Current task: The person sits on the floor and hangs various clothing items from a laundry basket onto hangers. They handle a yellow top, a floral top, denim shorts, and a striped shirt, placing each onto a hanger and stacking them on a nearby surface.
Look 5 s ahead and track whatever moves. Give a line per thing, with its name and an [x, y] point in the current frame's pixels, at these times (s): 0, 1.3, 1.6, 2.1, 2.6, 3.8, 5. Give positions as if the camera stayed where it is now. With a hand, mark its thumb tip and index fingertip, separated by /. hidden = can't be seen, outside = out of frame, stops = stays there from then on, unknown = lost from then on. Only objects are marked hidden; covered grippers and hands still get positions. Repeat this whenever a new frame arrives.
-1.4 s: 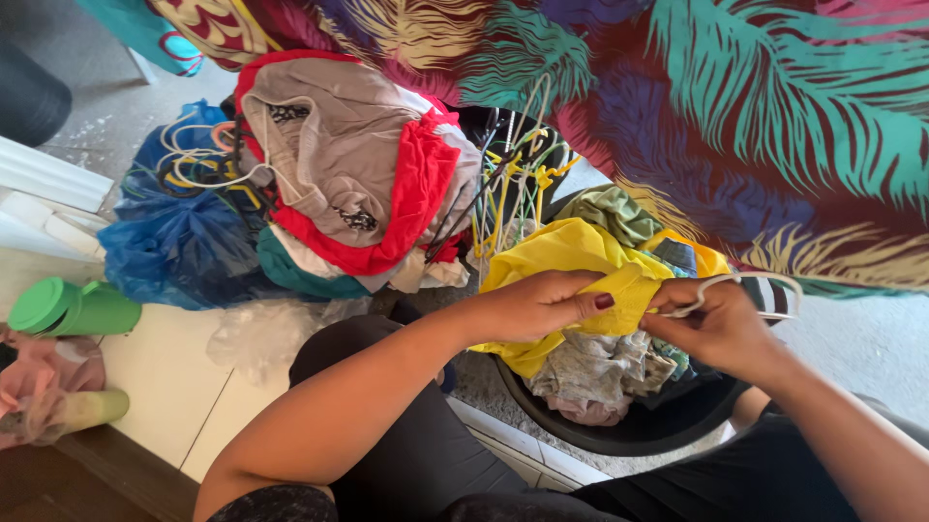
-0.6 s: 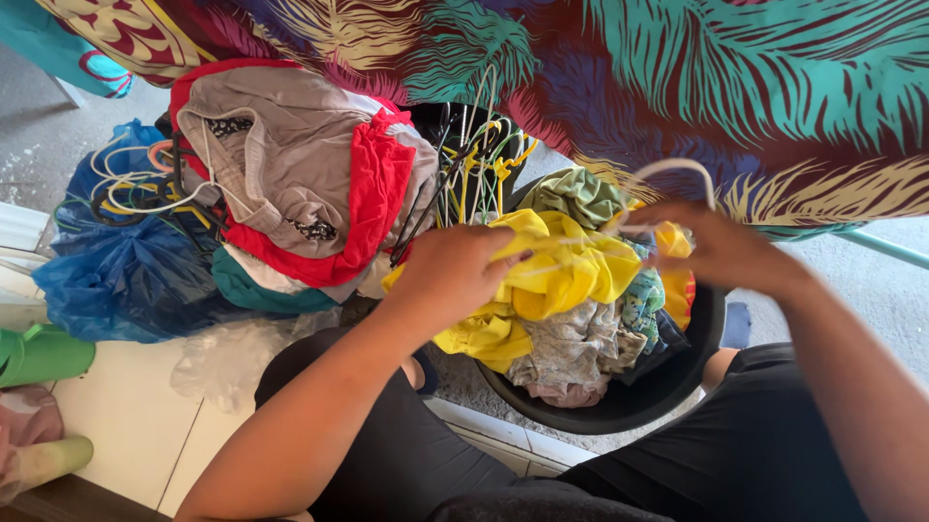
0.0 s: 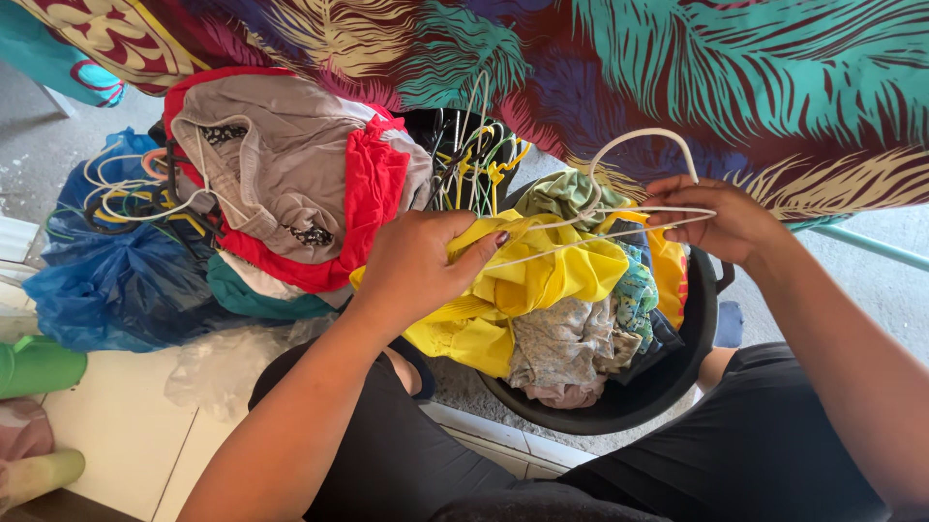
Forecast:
yellow top: [523, 278] [538, 248] [546, 239] [530, 249] [549, 253] [570, 235] [221, 168]
white wire hanger: [588, 225] [581, 175] [568, 164] [526, 186] [552, 202] [622, 178] outside
left hand: [502, 241]/[462, 249] [478, 212]/[447, 235] [468, 199]/[452, 220] [477, 212]/[461, 231] [514, 235]/[493, 256] [473, 223]/[431, 197] [56, 172]/[64, 158]
right hand: [672, 193]/[649, 190] [802, 113]/[736, 144] [814, 122]/[757, 149] [739, 162]/[733, 153] [684, 176]/[694, 158] [720, 173]/[719, 173] [653, 179]/[674, 121]

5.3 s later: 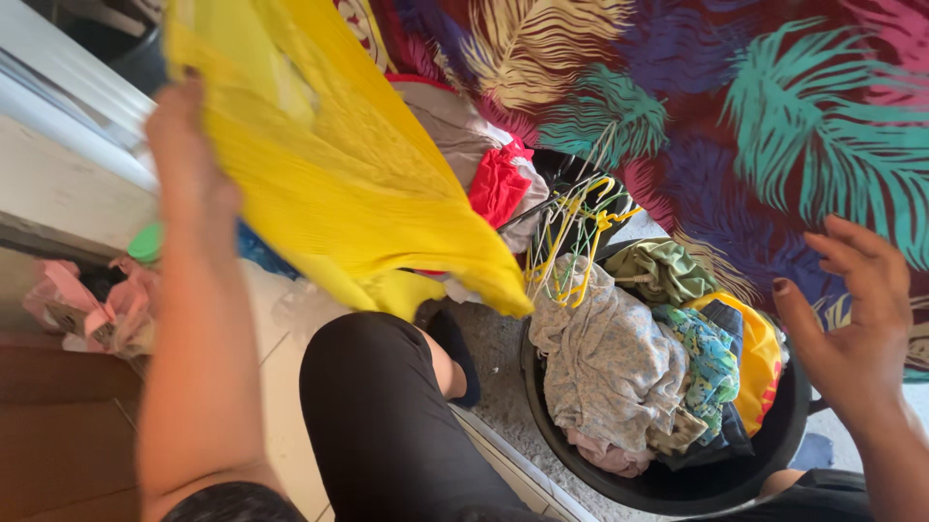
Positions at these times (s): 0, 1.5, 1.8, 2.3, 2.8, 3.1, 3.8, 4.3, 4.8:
yellow top: [334, 167] [481, 98] [459, 172] [462, 172] [470, 159] [470, 164] [463, 161] [455, 153] [463, 156]
white wire hanger: hidden hidden [400, 143] [422, 141] [445, 143] stops
grey speckled garment: [607, 360] [607, 360] [607, 360] [607, 360] [607, 360] [607, 360] [613, 345] stops
left hand: [188, 77]/[201, 80] [358, 4]/outside [356, 159]/[367, 151] [391, 183]/[359, 157] [567, 282]/[555, 255] [539, 283]/[553, 248] [522, 228]/[512, 214] [475, 200]/[447, 192] [531, 228]/[516, 211]
right hand: [780, 286]/[811, 241] [716, 308]/[720, 266] [695, 304]/[695, 268] [685, 297]/[682, 264] [699, 307]/[698, 278] [689, 354]/[689, 323] [662, 384]/[662, 374] [663, 387]/[665, 373] [664, 392]/[667, 378]

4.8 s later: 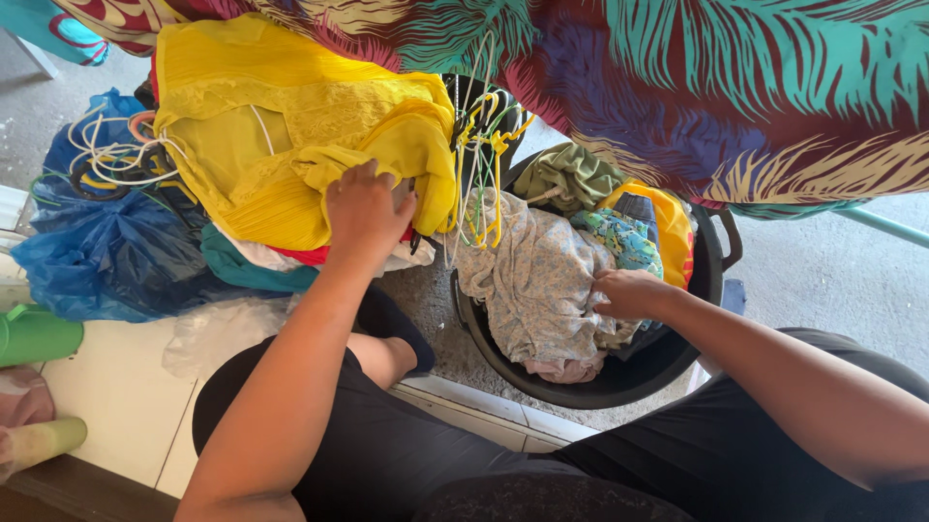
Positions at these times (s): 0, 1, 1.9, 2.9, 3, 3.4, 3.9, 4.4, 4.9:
blue-green floral garment: [621, 239] [621, 239] [607, 266] [551, 305] [540, 298] [530, 288] [503, 309] [484, 337] [501, 322]
yellow plastic hanger: [486, 174] [486, 174] [486, 174] [486, 174] [486, 174] [486, 174] [486, 174] [467, 201] [513, 220]
grey speckled garment: [537, 283] [544, 285] [489, 223] stops
left hand: [410, 196]/[387, 180] [445, 224]/[427, 206] [511, 286]/[512, 226] [503, 378]/[510, 358] [498, 362]/[493, 342] [480, 339]/[474, 317] [481, 322]/[472, 308] [487, 312]/[490, 308] [479, 319]/[476, 308]
right hand: [596, 310]/[595, 294] [599, 261]/[590, 251] [580, 288]/[573, 287] [567, 343]/[560, 347] [573, 325]/[560, 325] [560, 286]/[553, 284] [545, 246]/[544, 234] [523, 230]/[529, 241] [628, 226]/[624, 234]

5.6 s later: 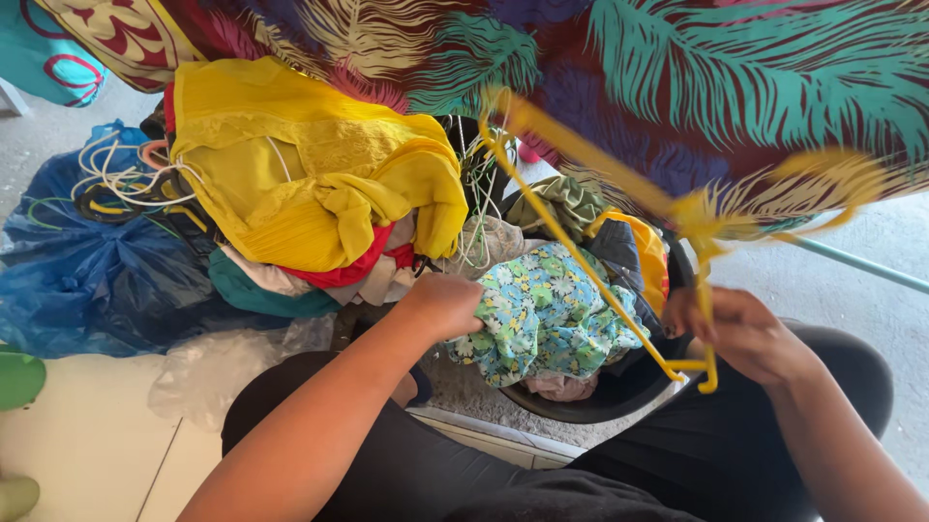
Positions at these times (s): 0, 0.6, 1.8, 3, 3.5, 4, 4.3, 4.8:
blue-green floral garment: [544, 316] [552, 306] [534, 291] [517, 281] [517, 285] [526, 296] stops
yellow plastic hanger: [646, 239] [600, 178] [555, 225] [571, 225] [546, 241] [563, 268] [569, 279] [544, 229]
left hand: [473, 325]/[465, 305] [485, 283]/[493, 259] [488, 266]/[495, 240] [445, 215]/[441, 216] [422, 195]/[421, 193] [483, 250]/[480, 241] [513, 289]/[518, 239] [467, 250]/[457, 245]
right hand: [710, 336]/[708, 338] [639, 237]/[635, 217] [555, 267]/[557, 254] [601, 246]/[591, 242] [597, 264]/[586, 261] [567, 283]/[558, 282] [555, 294]/[547, 294] [586, 233]/[603, 202]

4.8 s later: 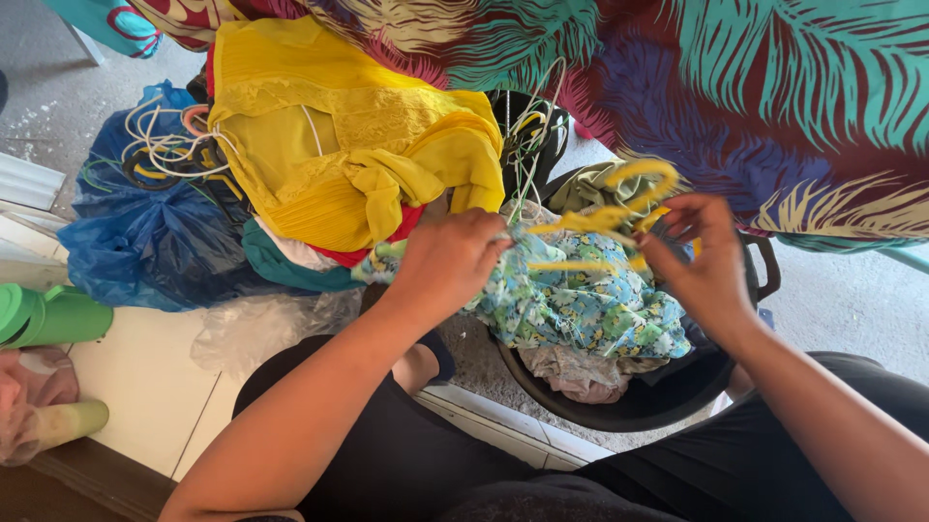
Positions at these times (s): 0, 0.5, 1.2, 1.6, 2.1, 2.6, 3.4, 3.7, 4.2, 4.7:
blue-green floral garment: [566, 297] [573, 293] [514, 269] [529, 244] [581, 257] [577, 258] [570, 264] stops
yellow plastic hanger: [598, 235] [669, 267] [548, 110] [505, 83] [581, 181] [574, 180] [580, 184] [578, 193] stops
left hand: [508, 246]/[497, 239] [557, 300]/[553, 290] [447, 196]/[444, 187] [414, 161]/[407, 158] [479, 220]/[472, 205] [482, 218]/[476, 209] [485, 225]/[475, 215] [488, 232]/[477, 220] [488, 231]/[479, 218] [492, 234]/[484, 222]
right hand: [645, 236]/[670, 203] [576, 333]/[573, 282] [576, 348]/[577, 339] [646, 271]/[658, 240] [708, 244]/[738, 193] [697, 260]/[726, 205] [676, 262]/[698, 209] [676, 254]/[705, 204] stops

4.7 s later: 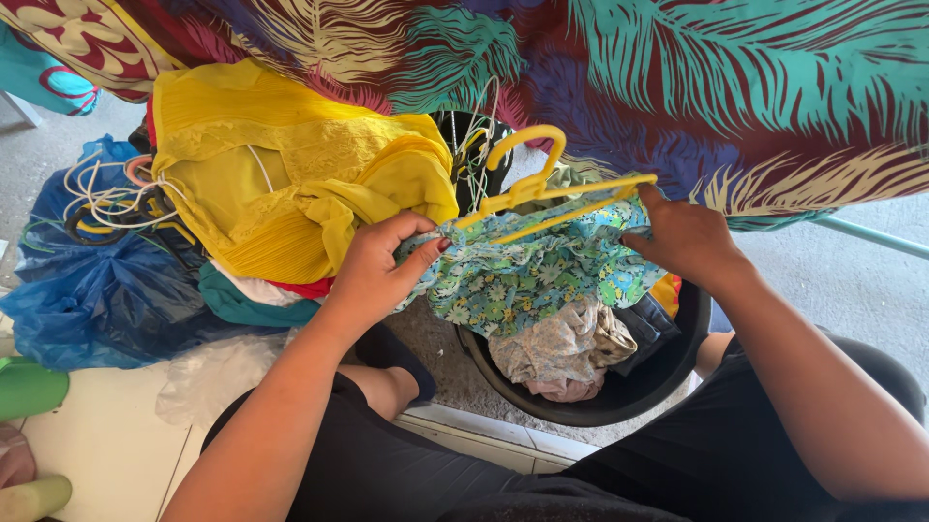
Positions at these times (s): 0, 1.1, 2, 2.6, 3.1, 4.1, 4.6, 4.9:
blue-green floral garment: [530, 268] [525, 264] [521, 262] [522, 262] [515, 263] [504, 274] [495, 259] [487, 262]
yellow plastic hanger: [530, 203] [518, 195] [528, 193] [521, 193] [507, 194] [532, 236] [541, 188] [547, 188]
left hand: [443, 246]/[435, 236] [439, 243]/[430, 234] [435, 241]/[433, 245] [426, 230]/[414, 253] [421, 222]/[410, 245] [437, 238]/[436, 223] [333, 170]/[348, 179] [324, 175]/[335, 164]
right hand: [624, 243]/[647, 189] [637, 255]/[639, 242] [678, 169]/[689, 157] [687, 167]/[700, 157] [663, 182]/[670, 167] [596, 260]/[595, 253] [626, 227]/[622, 225] [633, 217]/[627, 214]

